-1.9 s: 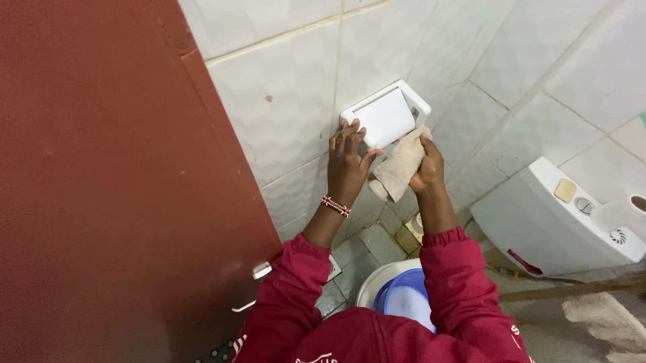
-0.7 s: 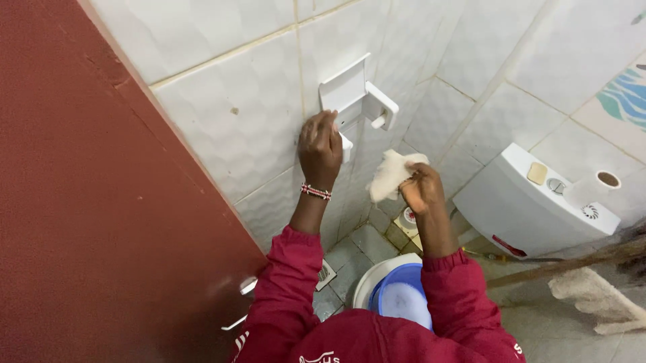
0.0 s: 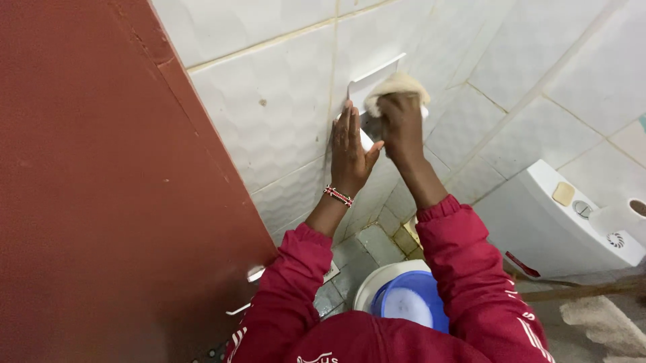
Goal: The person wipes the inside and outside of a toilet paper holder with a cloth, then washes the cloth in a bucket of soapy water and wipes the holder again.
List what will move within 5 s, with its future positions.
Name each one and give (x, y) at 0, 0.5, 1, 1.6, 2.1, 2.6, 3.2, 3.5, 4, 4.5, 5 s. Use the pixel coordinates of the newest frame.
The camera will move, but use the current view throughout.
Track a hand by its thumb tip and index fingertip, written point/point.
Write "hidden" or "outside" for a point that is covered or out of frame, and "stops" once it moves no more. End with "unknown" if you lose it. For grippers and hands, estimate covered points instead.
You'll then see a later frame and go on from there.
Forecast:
beige cleaning cloth: (398, 89) (380, 95) (397, 90) (378, 100) (376, 100) (365, 99) (366, 90) (365, 91) (384, 99) (382, 107) (388, 160)
right hand: (381, 113)/(378, 100) (371, 127)/(364, 110) (390, 119)/(383, 101) (379, 124)/(372, 107) (381, 102)/(384, 89) (372, 96)/(375, 84) (373, 91)/(377, 81) (374, 90)/(380, 80) (386, 86)/(393, 78) (399, 82)/(406, 73) (393, 103)/(395, 102)

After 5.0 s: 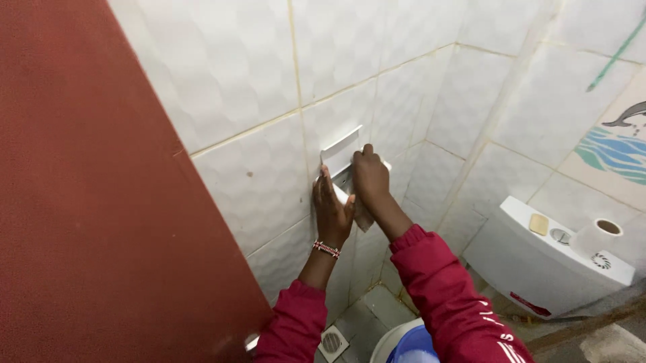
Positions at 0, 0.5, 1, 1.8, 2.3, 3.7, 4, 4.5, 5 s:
beige cleaning cloth: (361, 212) (352, 181) (348, 163) (370, 219) (353, 224) (358, 236) (364, 226) (350, 190) (347, 190)
right hand: (356, 164)/(358, 163) (355, 156)/(355, 151) (348, 157)/(349, 149) (384, 200)/(373, 195) (353, 195)/(340, 192) (353, 193)/(344, 198) (375, 196)/(365, 196) (347, 191)/(352, 179) (341, 195)/(346, 180)

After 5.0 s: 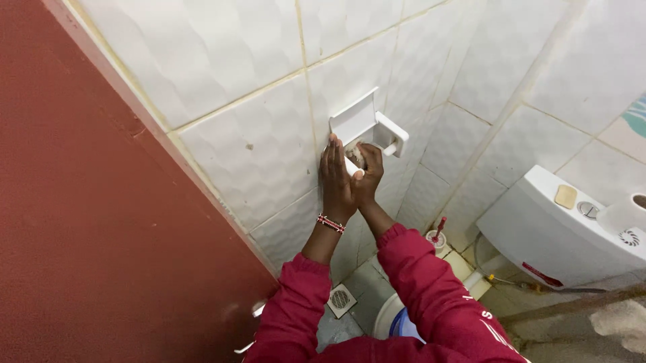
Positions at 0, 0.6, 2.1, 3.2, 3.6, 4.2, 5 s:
beige cleaning cloth: (355, 157) (354, 150) (388, 201) (362, 188) (363, 189) (361, 187) (364, 192)
right hand: (349, 163)/(354, 147) (350, 149)/(365, 132) (405, 183)/(392, 169) (367, 169)/(356, 163) (368, 166)/(353, 165) (366, 166)/(355, 165) (370, 170)/(360, 169)

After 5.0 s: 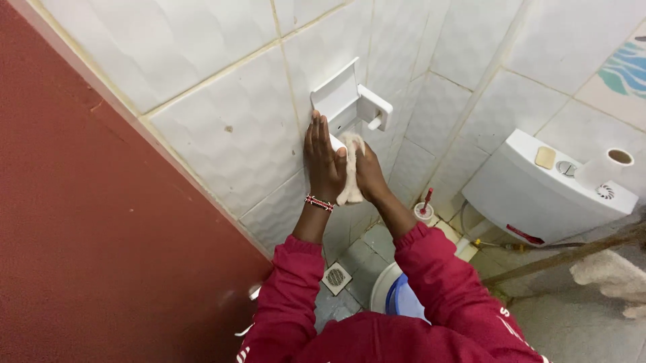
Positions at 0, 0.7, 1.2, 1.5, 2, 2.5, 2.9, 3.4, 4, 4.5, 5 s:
beige cleaning cloth: (350, 168) (369, 133) (370, 132) (386, 131) (363, 97) (382, 120) (375, 150) (383, 204) (407, 217) (399, 258) (383, 256)
left hand: (344, 147)/(323, 116) (342, 147)/(320, 116) (342, 147)/(320, 118) (340, 146)/(318, 118) (337, 145)/(315, 117) (338, 147)/(314, 119) (341, 148)/(316, 120) (344, 149)/(321, 119) (376, 184)/(367, 164) (395, 255)/(395, 243) (374, 244)/(383, 247)
right hand: (355, 145)/(344, 145) (381, 118)/(384, 106) (372, 116)/(384, 109) (389, 127)/(393, 114) (368, 110)/(366, 84) (369, 87)/(365, 96) (389, 111)/(374, 112) (392, 189)/(379, 183) (422, 210)/(408, 189) (408, 254)/(404, 232) (399, 251)/(396, 241)

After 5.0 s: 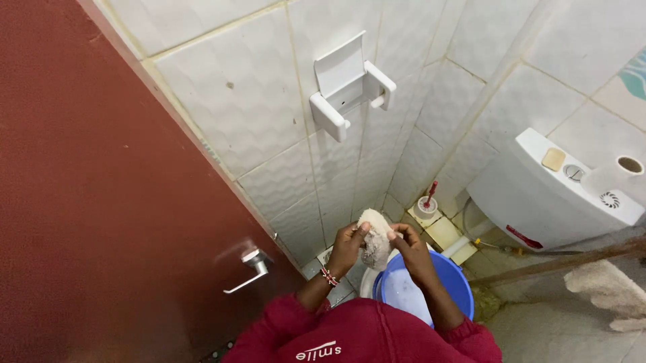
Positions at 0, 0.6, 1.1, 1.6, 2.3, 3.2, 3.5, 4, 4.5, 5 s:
beige cleaning cloth: (374, 239) (376, 236) (377, 232) (363, 209) (326, 177) (336, 157) (337, 149) (336, 154) (331, 152) (327, 163)
left hand: (367, 226)/(376, 231) (368, 238)/(372, 231) (366, 238)/(368, 227) (374, 231)/(376, 223) (349, 169)/(334, 153) (384, 154)/(365, 131) (378, 151)/(357, 122) (366, 150)/(356, 133) (350, 145)/(331, 131) (342, 145)/(333, 142)
right hand: (391, 237)/(390, 228) (383, 248)/(391, 244) (394, 232)/(402, 231) (348, 226)/(346, 219) (353, 166)/(355, 133) (333, 162)/(343, 120) (349, 156)/(350, 118) (336, 161)/(340, 119) (326, 166)/(335, 119) (328, 165)/(338, 121)

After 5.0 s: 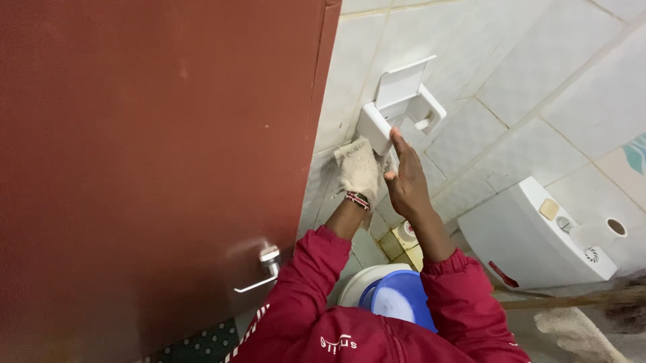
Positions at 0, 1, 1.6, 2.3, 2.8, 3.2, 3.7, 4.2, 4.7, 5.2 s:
beige cleaning cloth: (358, 168) (366, 144) (366, 156) (397, 233) (411, 221) (399, 170) (398, 154) (403, 163) (401, 167) (411, 166)
left hand: (379, 154)/(370, 149) (383, 141)/(378, 126) (389, 156)/(387, 143) (402, 238)/(408, 225) (404, 168)/(414, 157) (392, 134)/(401, 121) stops
right hand: (387, 173)/(398, 132) (409, 168)/(412, 129) (430, 167)/(411, 142) (398, 220)/(388, 216) (403, 201)/(393, 195) (384, 147)/(377, 143) (390, 129)/(380, 128) (389, 142)/(385, 135) (389, 137)/(386, 129) (403, 133)/(405, 133)

